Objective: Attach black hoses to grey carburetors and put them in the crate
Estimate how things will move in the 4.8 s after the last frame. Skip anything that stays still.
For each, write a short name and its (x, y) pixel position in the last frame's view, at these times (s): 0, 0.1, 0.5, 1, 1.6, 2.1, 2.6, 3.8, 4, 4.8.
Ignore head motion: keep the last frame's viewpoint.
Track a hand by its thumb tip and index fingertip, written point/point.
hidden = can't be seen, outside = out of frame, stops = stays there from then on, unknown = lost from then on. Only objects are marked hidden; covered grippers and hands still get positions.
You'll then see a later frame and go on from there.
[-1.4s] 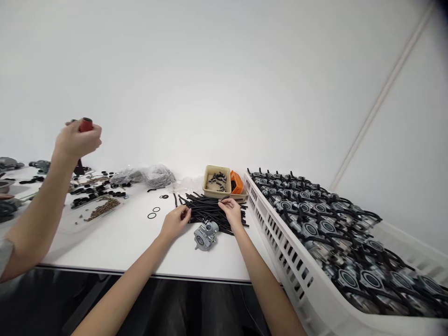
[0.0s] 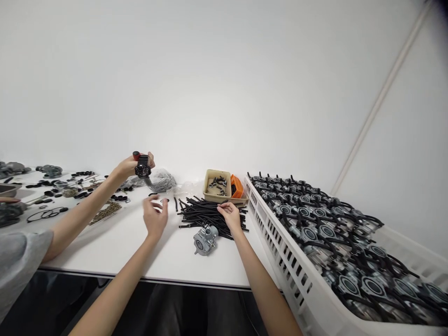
black wristwatch: (142, 168) (142, 168) (160, 168) (236, 247) (223, 244) (151, 193) (149, 198) stops
grey carburetor: (205, 240) (205, 240) (205, 240) (205, 240) (205, 240) (205, 240) (205, 240) (204, 211) stops
left hand: (165, 199)/(159, 197) (156, 193)/(143, 191) (168, 173)/(161, 181) (228, 259)/(220, 272) (215, 258)/(215, 259) (153, 198)/(147, 202) (194, 223)/(198, 215) (211, 216)/(199, 201) stops
right hand: (217, 208)/(222, 207) (217, 208)/(222, 207) (216, 208)/(220, 207) (219, 204)/(220, 209) (218, 209)/(220, 208) (216, 208)/(220, 207) (216, 208)/(220, 208) (219, 207)/(227, 200) (215, 210)/(223, 195) (211, 213)/(214, 207)

